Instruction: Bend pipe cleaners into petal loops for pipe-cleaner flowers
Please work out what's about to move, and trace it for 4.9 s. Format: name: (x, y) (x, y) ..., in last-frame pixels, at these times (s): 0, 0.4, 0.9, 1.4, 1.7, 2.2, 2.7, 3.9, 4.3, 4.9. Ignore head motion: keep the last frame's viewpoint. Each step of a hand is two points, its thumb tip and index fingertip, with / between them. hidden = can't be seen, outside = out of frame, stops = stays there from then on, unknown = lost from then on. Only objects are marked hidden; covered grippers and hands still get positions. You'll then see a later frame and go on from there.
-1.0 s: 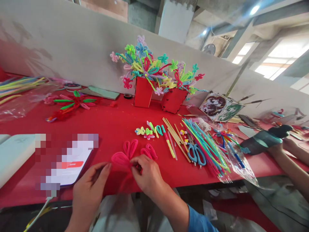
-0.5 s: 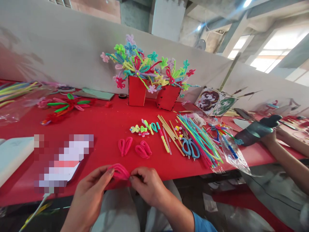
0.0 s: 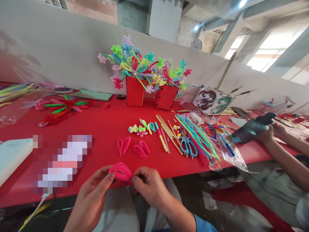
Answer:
pink pipe-cleaner petal loop: (121, 171) (118, 176) (146, 147) (138, 144) (140, 145) (143, 146) (145, 147) stops
pink pipe-cleaner petal loop: (127, 144) (127, 144) (127, 144) (127, 144) (127, 144) (121, 157) (125, 168) (133, 170) (133, 172) (141, 151)
left hand: (115, 172)/(117, 165) (117, 175)/(116, 174) (115, 159)/(114, 158) (115, 159)/(115, 160) (115, 160)/(116, 160) (119, 159)/(122, 157) (125, 168)/(125, 165) (132, 169)/(130, 166) (130, 172)/(129, 172) (124, 152)/(121, 151)
right hand: (133, 179)/(132, 183) (129, 184)/(130, 189) (153, 152)/(151, 152) (138, 149)/(137, 147) (128, 138)/(128, 133) (126, 156)/(122, 148) (134, 170)/(136, 179) (147, 169)/(141, 169) (146, 172)/(139, 171) (150, 156)/(147, 154)

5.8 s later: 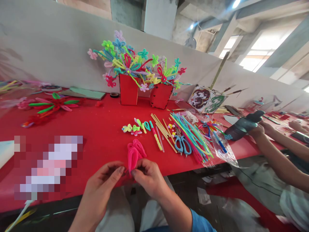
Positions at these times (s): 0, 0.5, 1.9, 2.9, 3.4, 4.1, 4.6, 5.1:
pink pipe-cleaner petal loop: (132, 160) (124, 173) (124, 173) (124, 174) (126, 176) (125, 179) (126, 177) (122, 175)
left hand: (124, 166)/(122, 164) (120, 168)/(120, 167) (120, 175)/(118, 175) (130, 179)/(130, 175) (121, 173)/(119, 173) (123, 175)/(123, 174) (122, 173)/(123, 172) (118, 171)/(117, 171)
right hand: (132, 173)/(131, 174) (131, 182)/(127, 184) (131, 183)/(130, 185) (130, 181)/(132, 184) (133, 185)/(132, 187) (132, 185)/(134, 185) (133, 181)/(135, 183) (132, 181)/(129, 182)

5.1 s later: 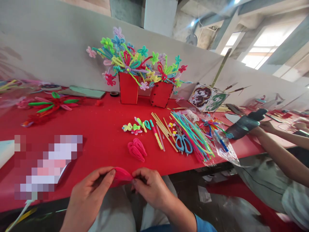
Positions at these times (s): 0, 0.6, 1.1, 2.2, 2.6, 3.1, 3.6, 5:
pink pipe-cleaner petal loop: (122, 175) (137, 148) (111, 147) (112, 151) (112, 159) (119, 172) (120, 176) (107, 161)
pink pipe-cleaner petal loop: (136, 151) (136, 151) (136, 151) (136, 151) (136, 151) (136, 151) (136, 151) (113, 153)
pink pipe-cleaner petal loop: (130, 147) (116, 147) (107, 146) stops
pink pipe-cleaner petal loop: hidden hidden (130, 140) (120, 144) stops
left hand: (117, 171)/(117, 171) (108, 168)/(108, 166) (102, 169)/(104, 168) (112, 167)/(115, 164) (103, 163)/(105, 158) (113, 170)/(114, 166) (115, 173)/(117, 172) (96, 164)/(105, 156)
right hand: (132, 181)/(129, 181) (143, 157)/(143, 153) (114, 153)/(115, 148) (122, 151)/(117, 146) (120, 163)/(116, 160) (127, 179)/(123, 183) (130, 180)/(130, 185) (124, 158)/(120, 156)

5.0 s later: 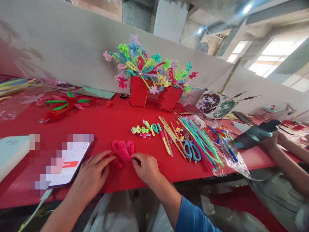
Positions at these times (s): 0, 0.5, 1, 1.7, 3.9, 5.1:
pink pipe-cleaner petal loop: (116, 162) (112, 160) (108, 158) stops
pink pipe-cleaner petal loop: (125, 154) (124, 154) (121, 159) (121, 159) (133, 186) (121, 190)
left hand: (107, 164)/(115, 156) (118, 166)/(119, 157) (117, 167)/(118, 163) (114, 166)/(115, 163) (130, 178)/(125, 179) (139, 184)/(135, 184)
right hand: (134, 160)/(129, 158) (128, 161)/(126, 153) (129, 153)/(126, 148) (113, 142)/(110, 139) (144, 188)/(143, 197) (144, 186)/(137, 190)

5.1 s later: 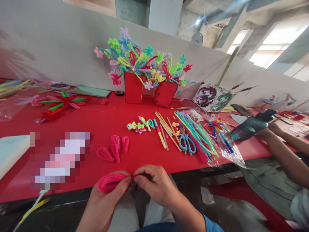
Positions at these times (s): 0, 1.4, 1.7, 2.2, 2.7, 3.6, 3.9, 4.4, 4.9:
pink pipe-cleaner petal loop: (112, 182) (113, 183) (109, 193) (114, 179) (112, 190) (112, 174) (106, 170) (102, 156) (101, 155)
left hand: (131, 176)/(128, 176) (132, 180)/(128, 184) (133, 186)/(132, 193) (131, 176)/(128, 181) (132, 187)/(127, 198) (109, 174)/(109, 174) (95, 173)/(96, 172) (96, 175)/(96, 171) (108, 170)/(111, 163)
right hand: (135, 178)/(129, 182) (138, 179)/(134, 184) (134, 185)/(140, 193) (135, 186)/(130, 180) (136, 189)/(140, 192) (130, 177)/(126, 179) (125, 172)/(121, 174) (107, 166)/(112, 164) (122, 154)/(120, 150)

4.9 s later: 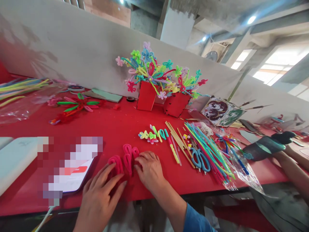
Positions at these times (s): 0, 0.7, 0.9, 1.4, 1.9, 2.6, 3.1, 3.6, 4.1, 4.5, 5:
pink pipe-cleaner petal loop: (127, 150) (127, 150) (127, 150) (127, 150) (127, 150) (123, 148) (133, 169) outside outside outside outside
pink pipe-cleaner petal loop: (136, 153) (140, 176) (145, 181) (147, 206) (136, 158) stops
left hand: (122, 183)/(124, 175) (135, 176)/(133, 170) (145, 182)/(140, 177) (139, 213)/(133, 196) (122, 206)/(121, 196) (114, 189)/(115, 186) (136, 176)/(137, 168) outside unknown
right hand: (135, 165)/(133, 160) (152, 189)/(146, 181) (153, 197)/(149, 194) (158, 217)/(153, 213) (139, 162)/(138, 157) (128, 144)/(127, 144) (140, 162)/(135, 159) unknown

